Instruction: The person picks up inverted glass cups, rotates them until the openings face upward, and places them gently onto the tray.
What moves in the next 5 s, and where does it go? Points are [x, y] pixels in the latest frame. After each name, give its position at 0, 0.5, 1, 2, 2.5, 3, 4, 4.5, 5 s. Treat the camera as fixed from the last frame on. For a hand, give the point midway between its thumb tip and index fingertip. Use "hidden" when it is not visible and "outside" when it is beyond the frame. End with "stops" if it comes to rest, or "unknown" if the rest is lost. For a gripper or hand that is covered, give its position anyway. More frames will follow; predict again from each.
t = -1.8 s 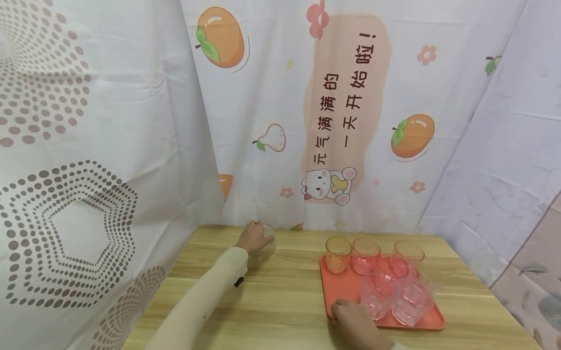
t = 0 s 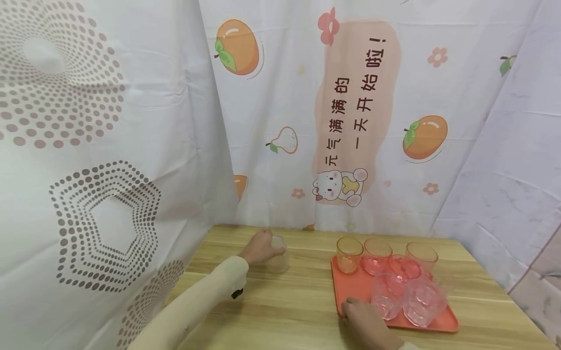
clear glass cup: [277, 255] [279, 260] [285, 268] [305, 280] [313, 288] [315, 287] [321, 285] [337, 274] [347, 271]
left hand: [275, 245] [278, 251] [284, 261] [296, 277] [299, 281] [299, 289] [309, 313] [323, 317] [332, 318]
right hand: [345, 324] [346, 324] [346, 326] [330, 320] [325, 308] [329, 300] [332, 295] [346, 283] [354, 281]

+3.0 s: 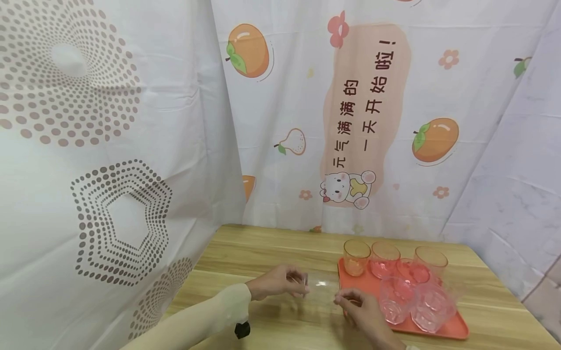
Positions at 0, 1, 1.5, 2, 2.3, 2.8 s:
clear glass cup: [322, 288] [327, 286] [343, 276] [354, 273] [358, 274] hidden
left hand: [306, 290] [315, 313] [329, 318] [338, 319] [341, 320] unknown
right hand: [335, 301] [339, 296] [352, 285] [361, 283] [365, 283] unknown

